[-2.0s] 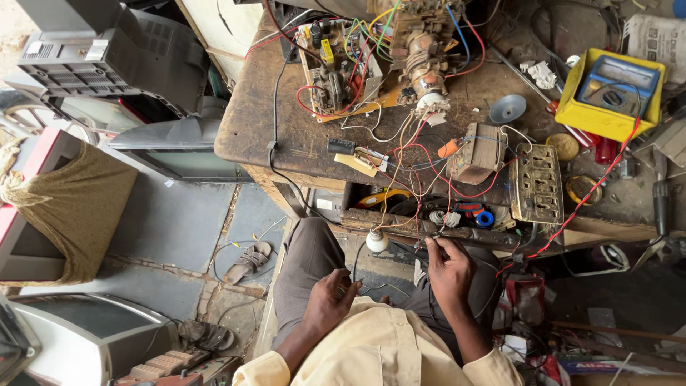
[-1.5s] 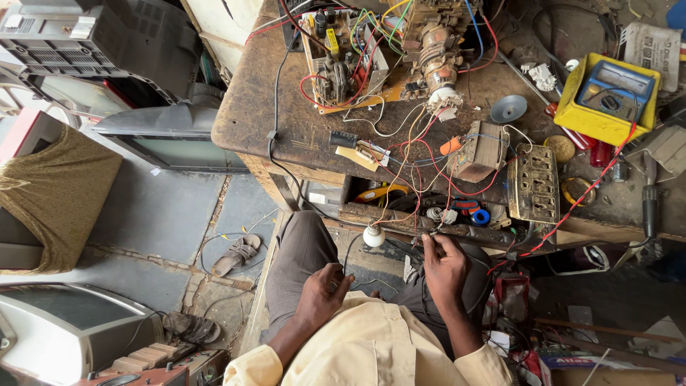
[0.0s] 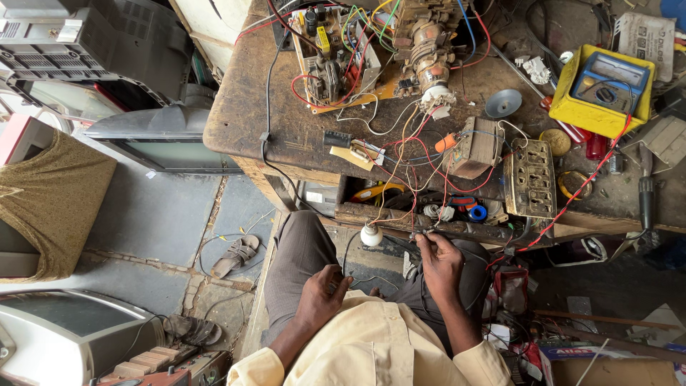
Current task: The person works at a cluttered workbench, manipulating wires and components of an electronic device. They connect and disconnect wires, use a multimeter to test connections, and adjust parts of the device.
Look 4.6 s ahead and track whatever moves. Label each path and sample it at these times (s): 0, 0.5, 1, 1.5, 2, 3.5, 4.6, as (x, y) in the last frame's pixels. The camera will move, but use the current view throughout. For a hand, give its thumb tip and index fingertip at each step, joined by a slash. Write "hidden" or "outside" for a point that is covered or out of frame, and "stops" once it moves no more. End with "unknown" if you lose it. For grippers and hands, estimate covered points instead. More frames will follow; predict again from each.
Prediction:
black cable with plug: (422, 266) (422, 268) (422, 270) (422, 273) (420, 275) (461, 294) (462, 305)
white wire: (513, 127) (513, 127) (513, 127) (513, 127) (513, 127) (513, 127) (561, 191)
left hand: (350, 280)/(342, 272) (350, 281)/(341, 273) (348, 282)/(340, 274) (347, 282)/(340, 274) (348, 283)/(340, 276) (348, 290)/(343, 281) (338, 292)/(335, 281)
right hand: (419, 238)/(419, 236) (418, 240)/(416, 240) (418, 243)/(417, 243) (418, 244)/(417, 243) (419, 246)/(418, 246) (424, 266)/(425, 266) (569, 220)/(575, 215)

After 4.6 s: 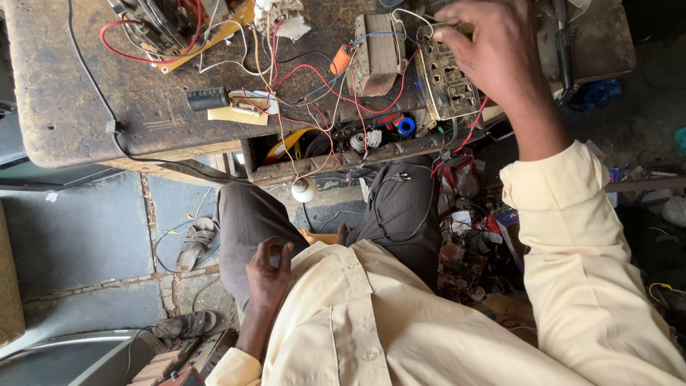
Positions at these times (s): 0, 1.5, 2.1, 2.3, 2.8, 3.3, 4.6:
right hand: (445, 36)/(448, 26) (436, 36)/(440, 36) (472, 52)/(470, 45) (481, 64)/(490, 46) (492, 103)/(503, 86) (497, 105)/(511, 90) (445, 104)/(487, 62)

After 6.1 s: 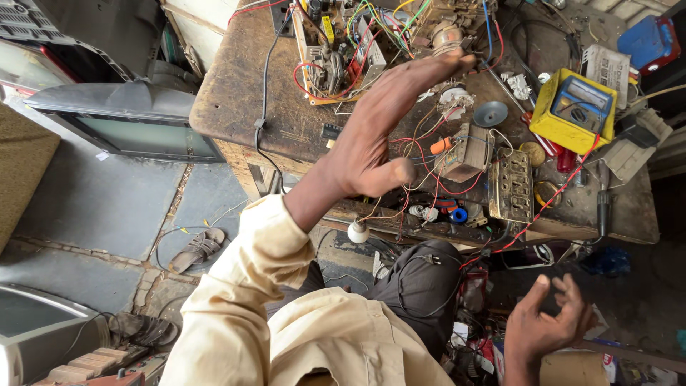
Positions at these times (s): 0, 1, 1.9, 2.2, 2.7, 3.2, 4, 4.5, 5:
black cable with plug: (433, 258) (433, 258) (450, 274) (457, 276) (458, 277) (455, 276) (473, 269) stops
white wire: (502, 135) (502, 135) (502, 135) (502, 135) (502, 135) (502, 135) (502, 135) (502, 135) (597, 155)
left hand: (408, 174)/(438, 68) (343, 199)/(351, 139) (213, 258)/(216, 270) (242, 251)/(235, 264) (237, 262)/(231, 271) (239, 264)/(233, 273) (241, 263)/(235, 267) (244, 270)/(237, 274) (242, 275)/(234, 277)
right hand: (544, 284)/(561, 280) (479, 330)/(494, 331) (420, 265)/(416, 263) (419, 264)/(415, 263) (419, 264)/(419, 259) (417, 263)/(417, 259) (538, 264)/(552, 258) (528, 221)/(541, 214) (531, 215)/(536, 216)

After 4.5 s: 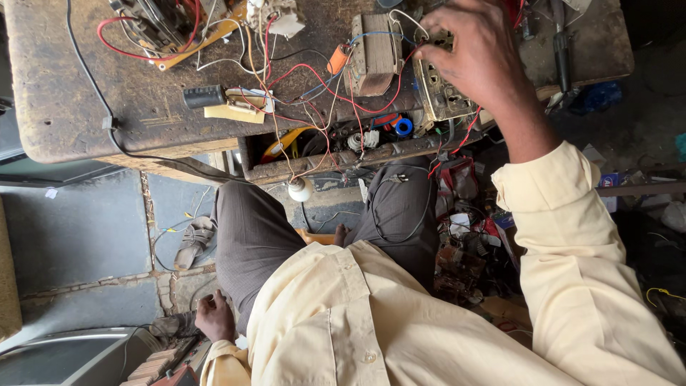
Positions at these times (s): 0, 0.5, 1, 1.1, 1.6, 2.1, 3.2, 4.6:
white wire: (408, 16) (401, 25) (397, 23) (395, 23) (393, 22) (394, 23) (390, 24) (402, 19)
left hand: (217, 289)/(215, 296) (219, 293)/(216, 298) (219, 297)/(213, 300) (219, 298)/(214, 300) (222, 295)/(216, 297) (228, 295)/(220, 296) (236, 295)/(226, 296) (219, 292)/(219, 282)
right hand: (423, 55)/(432, 34) (423, 42)/(429, 38) (423, 37)/(427, 33) (422, 36)/(427, 33) (421, 34)/(429, 29) (421, 35)/(429, 31) (415, 28)/(420, 29) (419, 60)/(425, 60)

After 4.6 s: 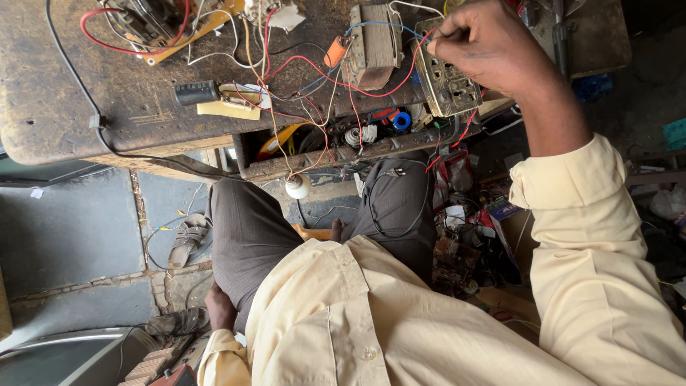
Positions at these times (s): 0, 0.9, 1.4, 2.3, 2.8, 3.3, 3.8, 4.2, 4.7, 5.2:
thin blue wire: (391, 25) (425, 36) (431, 28) (428, 25) (428, 42) (433, 46) (433, 46) (431, 47) (435, 53) (437, 57)
left hand: (224, 281)/(224, 271) (401, 61)/(415, 23) (414, 26)/(404, 15) (399, 15)/(401, 15) (419, 47)/(424, 25) (415, 46)/(423, 21) (415, 47)/(418, 25) (419, 46)/(418, 25) (420, 54)/(438, 41) (423, 55)/(429, 41)
right hand: (434, 45)/(440, 45) (434, 43)/(431, 32) (433, 31)/(446, 25) (429, 32)/(439, 26) (429, 48)/(435, 42) (447, 51)/(439, 49) (435, 53)/(438, 44) (433, 57)/(432, 51) (440, 60)/(443, 59) (446, 65)/(444, 62)

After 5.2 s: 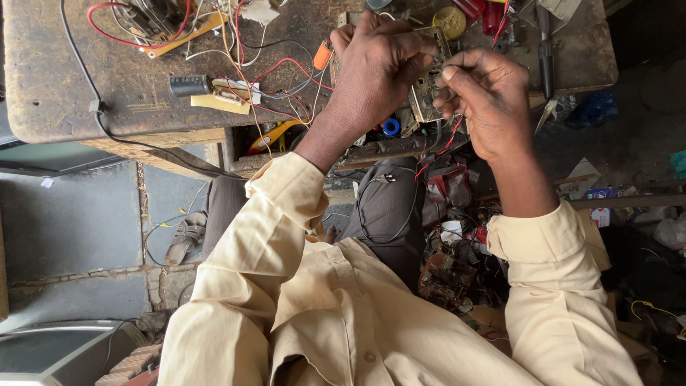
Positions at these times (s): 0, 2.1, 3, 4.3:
thin blue wire: (437, 62) hidden (401, 31) (387, 26)
thin red wire: hidden hidden (417, 31) (375, 80)
right hand: (448, 71)/(446, 69) (385, 143)/(375, 133) (352, 123)/(348, 109) (360, 120)/(353, 108)

